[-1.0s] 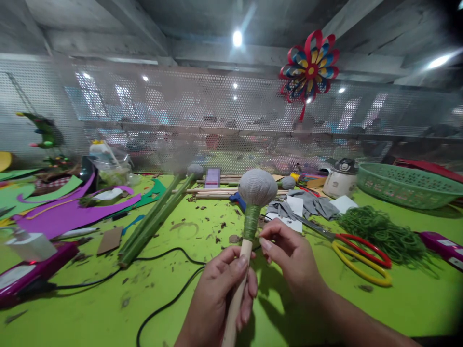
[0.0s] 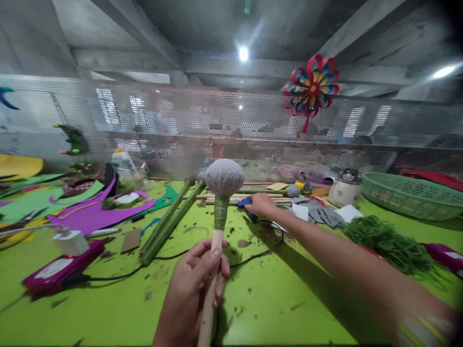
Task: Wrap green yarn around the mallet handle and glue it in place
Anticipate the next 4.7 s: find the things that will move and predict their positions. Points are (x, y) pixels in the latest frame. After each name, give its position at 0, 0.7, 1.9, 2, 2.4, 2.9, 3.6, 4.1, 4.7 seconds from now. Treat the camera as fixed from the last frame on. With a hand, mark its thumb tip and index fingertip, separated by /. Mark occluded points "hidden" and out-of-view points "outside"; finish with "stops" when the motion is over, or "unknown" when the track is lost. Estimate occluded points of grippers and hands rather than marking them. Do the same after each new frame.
wooden mallet with gray cloth head: (217, 242) (224, 240) (239, 234) (238, 235) (241, 236) (239, 237) stops
blue hot glue gun: (247, 205) (290, 197) (289, 228) (290, 228) (286, 229) (289, 226) (286, 228) (284, 230) (287, 227)
left hand: (224, 248)/(226, 247) (234, 240)/(234, 246) (245, 240)/(246, 244) (244, 240)/(245, 243) (242, 243)/(247, 247) (240, 244)/(247, 247) (238, 245)/(247, 246) (240, 246)/(248, 248) (235, 244)/(243, 248)
right hand: (248, 196)/(249, 197) (284, 208)/(278, 211) (287, 243)/(283, 254) (288, 242)/(283, 253) (284, 242)/(279, 253) (289, 239)/(279, 243) (286, 240)/(281, 252) (281, 242)/(277, 254) (286, 238)/(280, 250)

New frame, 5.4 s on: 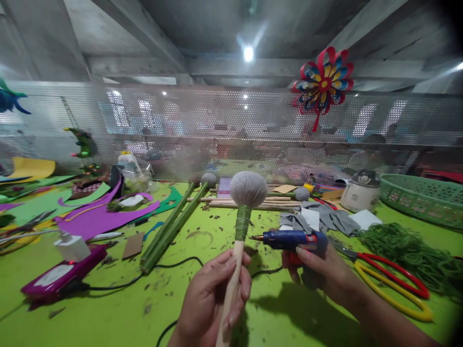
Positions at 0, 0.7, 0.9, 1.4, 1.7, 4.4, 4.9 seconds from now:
wooden mallet with gray cloth head: (238, 251) (241, 253) (241, 252) (233, 249) (224, 249) (229, 304) (230, 304)
blue hot glue gun: (297, 243) (292, 246) (292, 245) (288, 231) (270, 204) (257, 205) (257, 205)
left hand: (237, 256)/(247, 261) (242, 257)/(251, 262) (239, 257)/(250, 263) (232, 256)/(243, 260) (231, 255)/(237, 254) (241, 252)/(248, 248) (242, 254)/(249, 252)
right hand: (296, 251)/(290, 264) (288, 255)/(284, 270) (289, 255)/(284, 269) (286, 234)/(283, 246) (262, 204)/(264, 205) unknown

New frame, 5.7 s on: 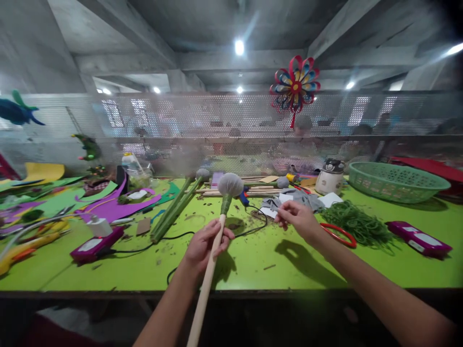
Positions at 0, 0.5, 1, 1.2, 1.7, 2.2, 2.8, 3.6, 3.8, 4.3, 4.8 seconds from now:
wooden mallet with gray cloth head: (216, 245) (200, 226) (201, 228) (201, 228) (207, 217) stops
left hand: (224, 224)/(223, 228) (211, 194)/(214, 194) unknown
right hand: (276, 209)/(280, 214) (260, 220)/(265, 226) (262, 221)/(263, 226) (262, 220)/(266, 222) (263, 214)/(262, 221) (264, 220)/(262, 226) (263, 223)/(254, 221) (260, 227)/(251, 223) (263, 224)/(251, 220) (275, 211)/(254, 217) (260, 242)/(251, 217)

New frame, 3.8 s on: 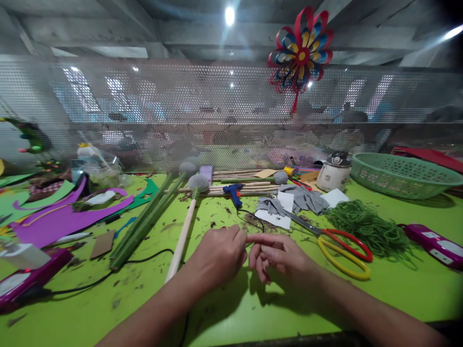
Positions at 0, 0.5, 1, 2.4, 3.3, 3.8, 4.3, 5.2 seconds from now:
wooden mallet with gray cloth head: (182, 241) (182, 241) (182, 241) (182, 241) (182, 241) (176, 258) (176, 232) (208, 255)
blue hot glue gun: (233, 194) (233, 194) (233, 194) (233, 194) (233, 194) (232, 194) (230, 190) (303, 218)
left hand: (241, 244)/(241, 251) (245, 246)/(243, 258) (253, 239)/(243, 257) (238, 245)/(238, 256) (188, 204)/(182, 215) (194, 222)/(190, 218) (199, 207)/(195, 219) (217, 259)/(219, 259)
right hand: (263, 253)/(246, 242) (281, 234)/(251, 242) (260, 283)/(247, 244) (257, 271)/(245, 240) (261, 237)/(257, 242) (235, 193)/(237, 189) (230, 193)/(234, 189) (300, 230)/(285, 233)

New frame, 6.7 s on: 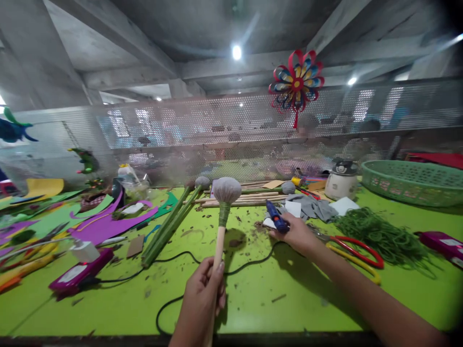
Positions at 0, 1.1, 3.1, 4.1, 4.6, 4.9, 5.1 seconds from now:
wooden mallet with gray cloth head: (218, 253) (211, 270) (228, 329) (236, 313) hidden hidden hidden
blue hot glue gun: (277, 219) (252, 209) stops
left hand: (226, 264)/(225, 267) (220, 268)/(222, 270) outside outside/(233, 343) unknown
right hand: (271, 231)/(275, 227) (256, 213)/(257, 208) outside (357, 305)/(354, 314) (397, 235)/(403, 251) (368, 218)/(371, 219) (356, 214)/(357, 211)

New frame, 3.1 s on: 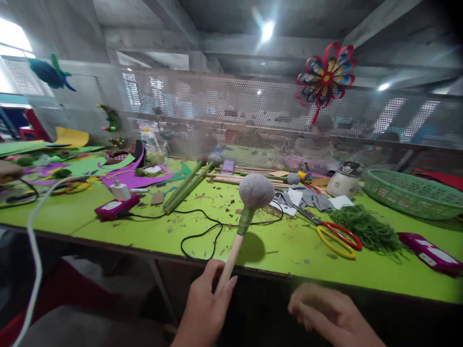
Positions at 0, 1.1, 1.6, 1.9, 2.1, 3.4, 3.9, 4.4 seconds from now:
wooden mallet with gray cloth head: (234, 255) (238, 250) hidden hidden hidden (246, 227) stops
bundle of green yarn: (366, 228) (366, 228) (366, 228) (357, 219) (358, 222) (378, 232) (375, 218) (367, 215)
left hand: (236, 280)/(231, 279) (239, 275)/(234, 268) unknown
right hand: (297, 303)/(294, 313) (332, 255)/(328, 262) (377, 220)/(378, 234) (357, 208)/(360, 210) (348, 205)/(350, 203) (331, 203)/(330, 207) (325, 216)/(327, 222) (344, 192)/(344, 190)

